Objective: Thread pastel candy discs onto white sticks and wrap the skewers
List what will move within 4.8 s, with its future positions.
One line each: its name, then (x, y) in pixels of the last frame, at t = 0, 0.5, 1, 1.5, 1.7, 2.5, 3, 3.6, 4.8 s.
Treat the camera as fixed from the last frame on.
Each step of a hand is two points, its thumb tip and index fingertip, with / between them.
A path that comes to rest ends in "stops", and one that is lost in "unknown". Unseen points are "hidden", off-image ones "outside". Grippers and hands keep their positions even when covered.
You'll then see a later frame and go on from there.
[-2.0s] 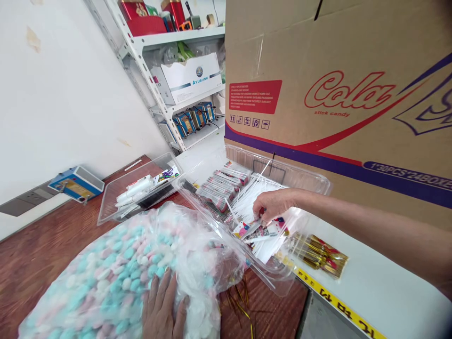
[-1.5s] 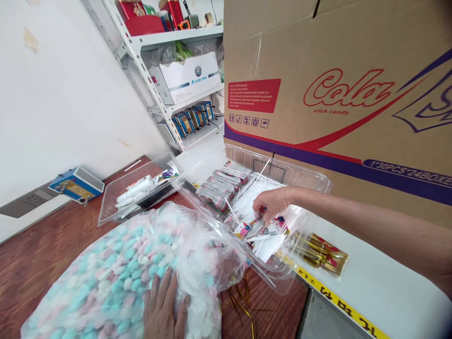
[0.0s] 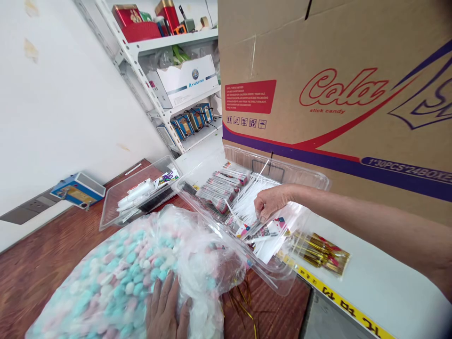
left hand: (184, 299)/(178, 275) (190, 300)/(183, 276) outside outside outside outside outside outside outside

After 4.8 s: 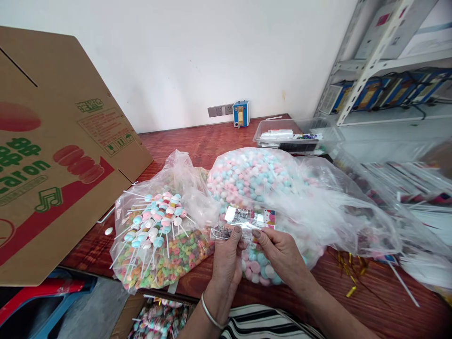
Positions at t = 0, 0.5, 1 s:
left hand: (240, 226)/(236, 232) (232, 225)/(230, 228) (229, 222)/(224, 230)
right hand: (255, 231)/(264, 252) (252, 238)/(246, 235) (268, 227)/(260, 230)

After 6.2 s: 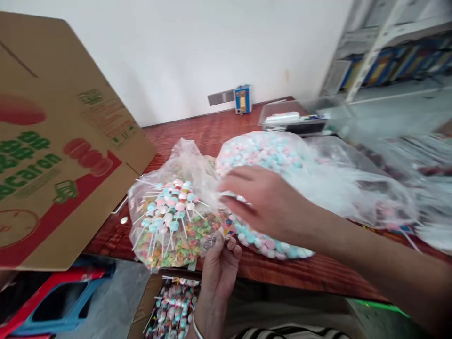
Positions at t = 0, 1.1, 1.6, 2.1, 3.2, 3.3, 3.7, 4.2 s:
single clear printed wrapper: (220, 235) (189, 264) hidden hidden (230, 227) (232, 227) (237, 215) (242, 213)
pastel candy skewer: hidden (148, 188) (167, 179) (168, 162) (281, 236) (281, 240) (267, 244) (268, 234)
left hand: (220, 233)/(223, 230) (197, 250)/(205, 243) unknown
right hand: (216, 208)/(214, 207) (154, 182)/(155, 186) (165, 175)/(167, 169) (194, 161)/(199, 171) (347, 258)/(325, 245) (340, 261)/(321, 248) (293, 268)/(283, 285) (293, 260)/(283, 250)

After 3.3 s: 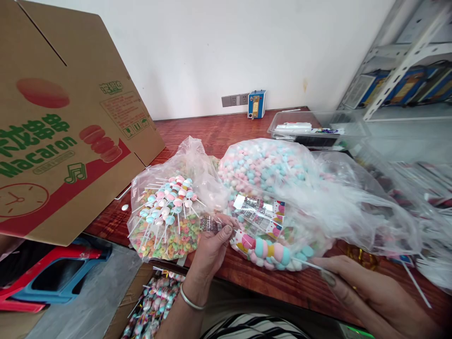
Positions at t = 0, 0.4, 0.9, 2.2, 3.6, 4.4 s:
single clear printed wrapper: (225, 229) (231, 218) (237, 217) (243, 212) (246, 216) (249, 213)
pastel candy skewer: (270, 250) (257, 252) (259, 241) (263, 238) (261, 236) (258, 232)
left hand: (230, 226)/(229, 226) (238, 212)/(237, 212) (242, 210)/(242, 213) (248, 205)/(252, 207) (246, 201)/(248, 206) (256, 201)/(255, 209)
right hand: (326, 281)/(310, 264) (278, 279)/(267, 294) (280, 272)/(272, 260) (275, 256)/(268, 258) (273, 253)/(269, 264) (270, 250)/(267, 263)

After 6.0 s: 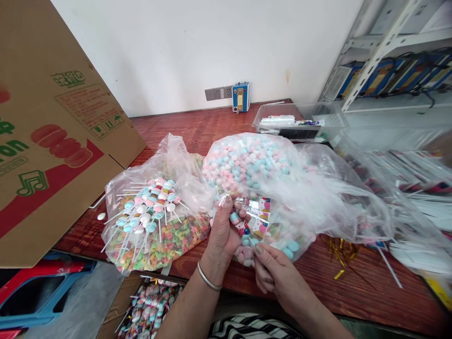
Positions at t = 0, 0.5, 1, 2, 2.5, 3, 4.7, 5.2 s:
single clear printed wrapper: (233, 217) (234, 217) (234, 220) (233, 224) (239, 224) (232, 220) hidden hidden
black smartphone: (299, 133) (299, 133) (299, 133) (299, 133) (299, 133) (299, 133) (299, 133) (290, 127)
left hand: (232, 196)/(234, 196) (231, 199)/(236, 198) (228, 202)/(235, 206) (227, 204)/(232, 205) (236, 204)/(237, 208) (227, 197)/(228, 201) unknown
right hand: (257, 246)/(252, 262) (256, 244)/(257, 262) (253, 246)/(256, 261) (262, 234)/(258, 239) (257, 233)/(254, 243) (252, 239)/(252, 249) (299, 111)/(303, 114) unknown

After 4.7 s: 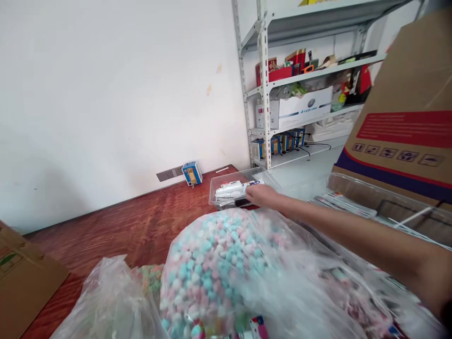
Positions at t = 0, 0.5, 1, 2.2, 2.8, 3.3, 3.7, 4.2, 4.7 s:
black smartphone: (245, 202) (238, 208) (224, 221) outside outside outside outside outside outside

